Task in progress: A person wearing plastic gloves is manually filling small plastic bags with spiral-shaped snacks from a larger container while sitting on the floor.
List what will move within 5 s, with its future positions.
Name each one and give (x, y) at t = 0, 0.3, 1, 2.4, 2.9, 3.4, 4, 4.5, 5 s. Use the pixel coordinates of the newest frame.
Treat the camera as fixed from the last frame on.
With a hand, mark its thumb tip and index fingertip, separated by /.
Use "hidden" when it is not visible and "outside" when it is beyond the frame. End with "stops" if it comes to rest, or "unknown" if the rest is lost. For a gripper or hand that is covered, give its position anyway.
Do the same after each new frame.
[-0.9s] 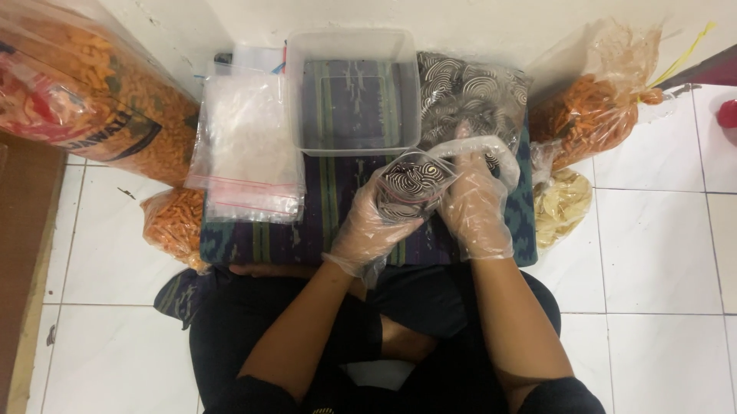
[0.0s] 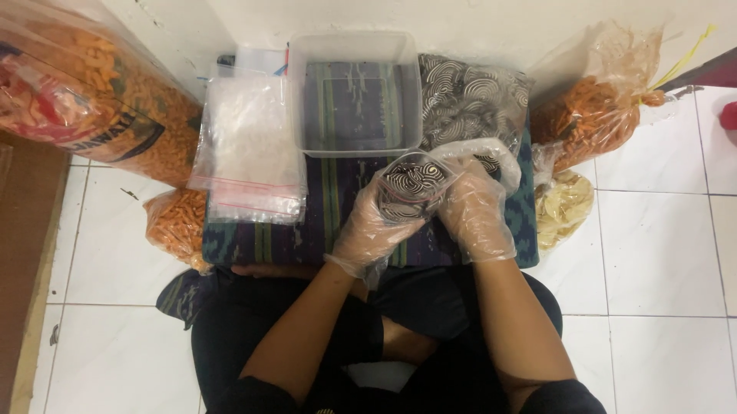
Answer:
right hand: (433, 184)/(440, 168) (426, 193)/(436, 174) (436, 184)/(447, 169) (440, 182)/(445, 167) (429, 163)/(440, 158) (451, 164)/(467, 116) (439, 167)/(447, 139) (444, 154)/(454, 132) (451, 154)/(463, 155)

